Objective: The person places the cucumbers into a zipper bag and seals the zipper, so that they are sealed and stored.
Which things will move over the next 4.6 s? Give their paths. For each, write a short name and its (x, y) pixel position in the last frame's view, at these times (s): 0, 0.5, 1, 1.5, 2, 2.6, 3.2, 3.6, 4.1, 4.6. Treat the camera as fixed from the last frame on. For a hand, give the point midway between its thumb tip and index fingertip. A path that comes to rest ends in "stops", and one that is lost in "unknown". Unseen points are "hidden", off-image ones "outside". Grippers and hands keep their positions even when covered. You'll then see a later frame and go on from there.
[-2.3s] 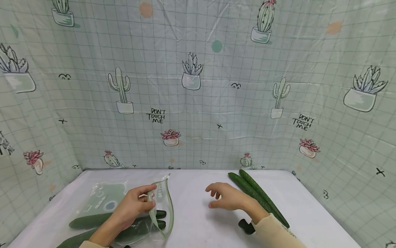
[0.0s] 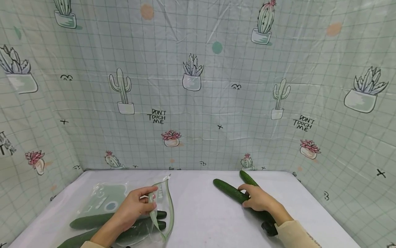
green cucumber: (244, 199) (227, 202) (201, 207) (178, 204) (170, 203) (170, 206) (169, 206) (169, 206) (152, 203) (142, 204)
right hand: (241, 195) (225, 199) (203, 205) (180, 203) (173, 201) (173, 204) (186, 204) (196, 204) (178, 202) (171, 204)

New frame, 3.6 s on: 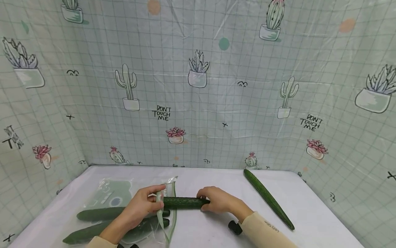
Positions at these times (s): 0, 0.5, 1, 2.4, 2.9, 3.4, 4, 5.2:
green cucumber: (173, 203) (157, 200) (147, 201) (139, 201) (140, 202) (136, 202) (128, 202) (127, 202)
right hand: (199, 202) (182, 200) (175, 202) (177, 200) (182, 204) (178, 201) (172, 204) (230, 190)

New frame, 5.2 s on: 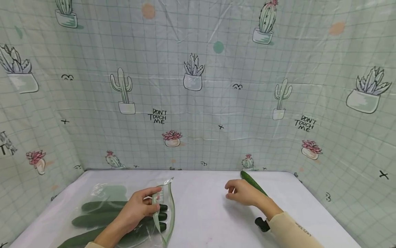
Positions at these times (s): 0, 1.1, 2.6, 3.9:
green cucumber: (264, 195) (266, 199) (235, 202) (176, 195)
right hand: (227, 192) (258, 193) (233, 201) (180, 194)

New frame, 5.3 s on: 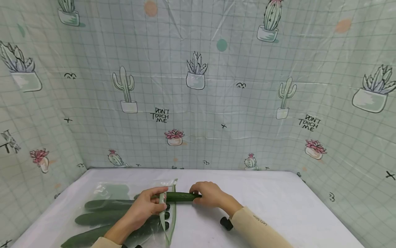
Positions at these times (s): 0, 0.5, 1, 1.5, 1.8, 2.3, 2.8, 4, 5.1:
green cucumber: (173, 197) (160, 198) (159, 198) (153, 198) (142, 196) (136, 196) (130, 195) stops
left hand: (170, 194) (170, 194) (170, 195) (170, 193) (169, 193) (170, 193) (170, 193) (166, 184) (173, 175)
right hand: (193, 197) (184, 199) (197, 202) (187, 200) (178, 199) (170, 203) (169, 205) (175, 180) (175, 180)

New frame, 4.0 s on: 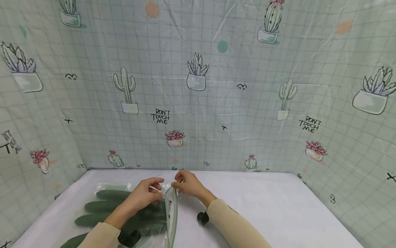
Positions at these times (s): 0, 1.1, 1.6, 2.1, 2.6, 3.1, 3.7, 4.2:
left hand: (167, 185) (173, 176) (174, 179) (174, 178) (173, 175) stops
right hand: (176, 181) (176, 182) (174, 183) (175, 189) (176, 194) (175, 210) (172, 233) (173, 247)

